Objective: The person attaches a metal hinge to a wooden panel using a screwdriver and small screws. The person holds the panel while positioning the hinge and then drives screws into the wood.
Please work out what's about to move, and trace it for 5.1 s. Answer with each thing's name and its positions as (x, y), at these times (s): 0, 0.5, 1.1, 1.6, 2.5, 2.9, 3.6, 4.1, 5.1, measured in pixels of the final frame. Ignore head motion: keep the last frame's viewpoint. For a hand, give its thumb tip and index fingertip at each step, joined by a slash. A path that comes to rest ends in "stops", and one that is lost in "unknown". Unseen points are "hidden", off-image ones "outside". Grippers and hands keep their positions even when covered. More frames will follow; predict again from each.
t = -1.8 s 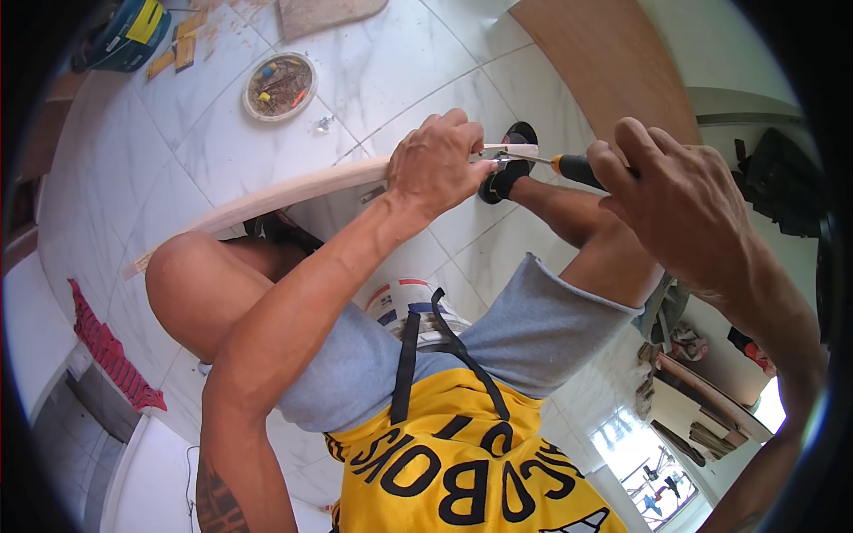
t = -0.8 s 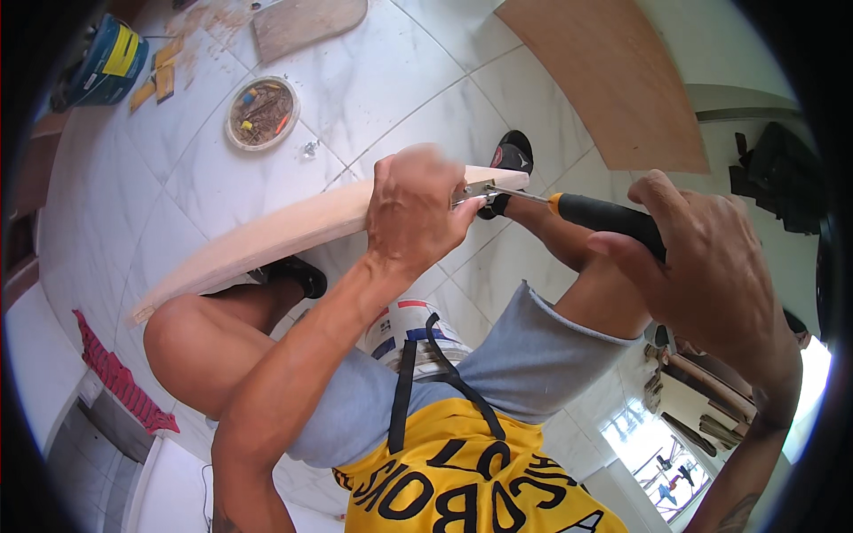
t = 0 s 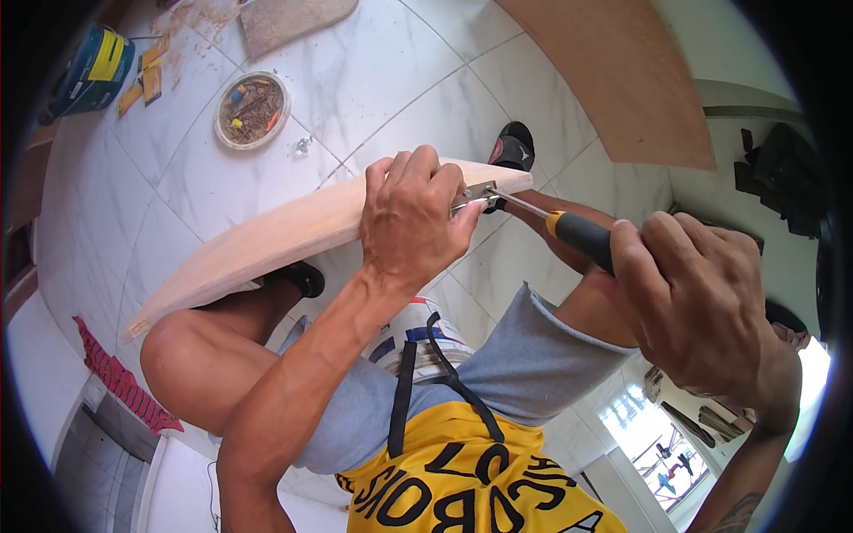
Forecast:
black and yellow screwdriver: (570, 229) (572, 230) (572, 239) (580, 223) (551, 231) (532, 238) (516, 249) (520, 249) (510, 250)
light wooden panel: (320, 221) (318, 222) (318, 223) (315, 225) (302, 232) (298, 233) stops
left hand: (475, 207)/(454, 193) (476, 205)/(455, 188) (476, 204)/(456, 188) (474, 201)/(451, 187) (431, 211)/(422, 193) (432, 210)/(423, 195) (438, 208)/(426, 193) (436, 209)/(432, 190) (437, 212)/(436, 193)
right hand: (615, 287)/(614, 236) (612, 267)/(614, 239) (617, 278)/(606, 243) (620, 273)/(617, 230) (596, 272)/(593, 236) (580, 282)/(562, 232) (564, 304)/(545, 273) (577, 318)/(550, 275) (562, 326)/(538, 279)

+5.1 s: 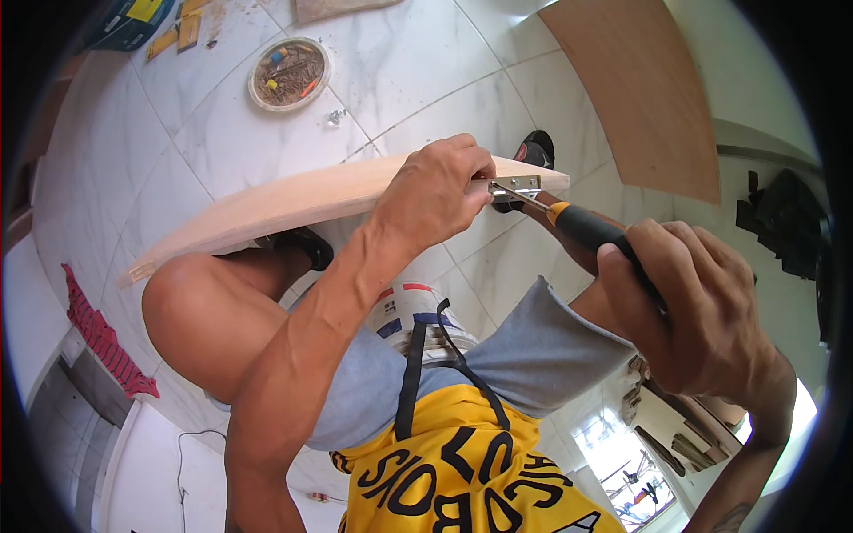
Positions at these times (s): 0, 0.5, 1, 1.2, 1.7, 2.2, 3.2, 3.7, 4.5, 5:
black and yellow screwdriver: (574, 221) (568, 221) (559, 207) (563, 209) (554, 212) (557, 215) (575, 214) (567, 222) (566, 211) (550, 190)
metal hinge: (514, 188) (513, 184) (507, 179) (508, 180) (509, 179) (510, 181) (522, 177) (530, 178) (528, 176) (526, 171)
left hand: (481, 193)/(483, 175) (482, 185)/(483, 170) (479, 180)/(481, 163) (480, 181)/(481, 162) (479, 182)/(477, 163) (479, 183)/(479, 166) (510, 189)/(503, 169) (510, 183)/(507, 169) (516, 184)/(507, 170) (517, 172)/(501, 157)
right hand: (605, 298)/(604, 243) (585, 263)/(611, 231) (565, 240)/(589, 208) (568, 244)/(600, 216) (566, 250)/(594, 228) (587, 253)/(581, 230) (613, 258)/(607, 218) (594, 272)/(593, 239) (595, 244)/(602, 215) (561, 241)/(576, 194)

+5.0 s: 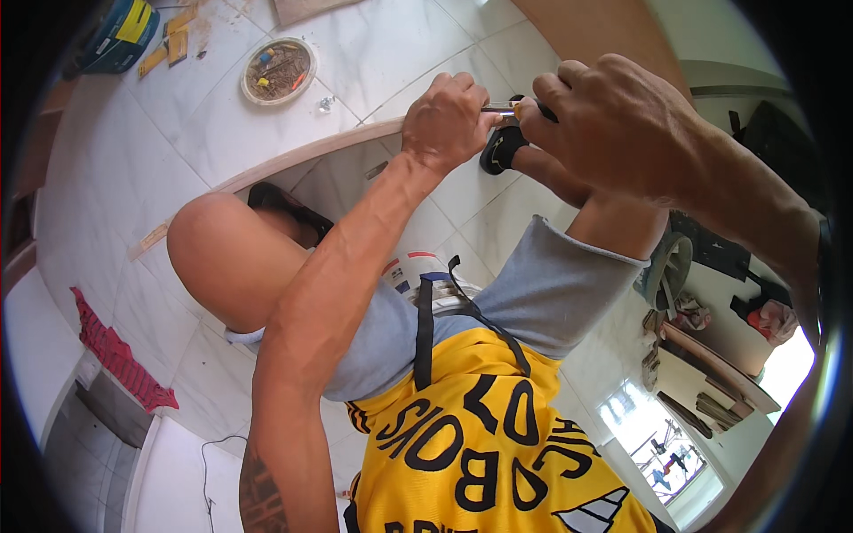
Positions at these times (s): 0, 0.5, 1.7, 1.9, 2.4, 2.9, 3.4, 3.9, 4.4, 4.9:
black and yellow screwdriver: (520, 111) (517, 107) (514, 113) (494, 118) (522, 104) (591, 126) (581, 120) (581, 106) (572, 125) (578, 122)
metal hinge: (504, 116) (502, 119) (483, 120) (471, 116) (496, 116) (506, 118) stops
left hand: (496, 118)/(480, 107) (493, 120)/(477, 105) (467, 117)/(456, 110) (473, 120)/(463, 108) (490, 118)/(478, 106) (506, 121)/(492, 108) stops
right hand: (539, 154)/(543, 111) (537, 103)/(552, 84) (541, 127)/(543, 113) (542, 139)/(533, 124) (549, 114)/(554, 100) (606, 135)/(609, 120) (596, 133)/(595, 114) (588, 119)/(603, 109) (602, 143)/(595, 120) (608, 144)/(576, 116)

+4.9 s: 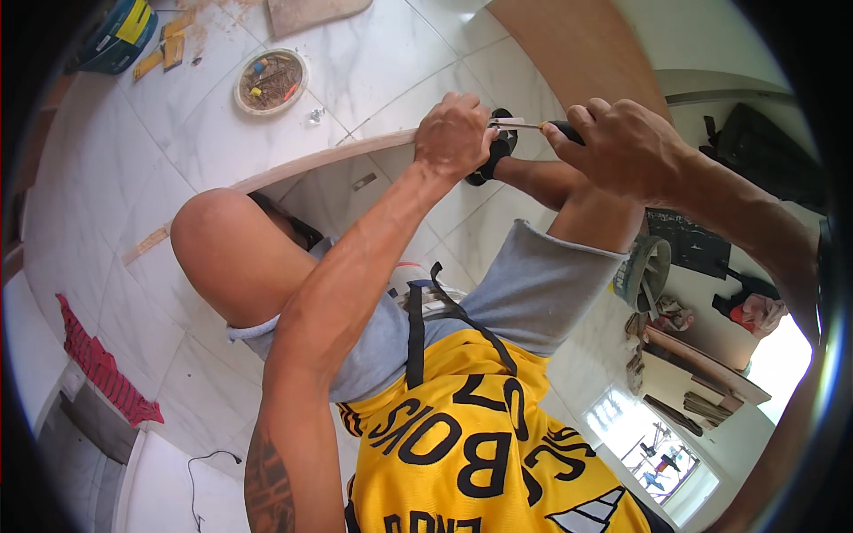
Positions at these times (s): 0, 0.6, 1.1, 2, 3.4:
black and yellow screwdriver: (557, 129) (553, 126) (545, 132) (601, 144) (554, 130)
light wooden panel: (320, 157) (316, 157) (325, 162) (345, 151) (315, 158)
metal hinge: (494, 127) (485, 126) (490, 131) (476, 139) (479, 132)
left hand: (492, 132)/(482, 122) (489, 131)/(478, 118) (488, 137)/(480, 127) (456, 153)/(447, 136) (460, 136)/(450, 120)
right hand: (585, 149)/(556, 124) (580, 149)/(564, 117) (554, 163)/(564, 137) (620, 162)/(616, 135) (580, 145)/(572, 125)

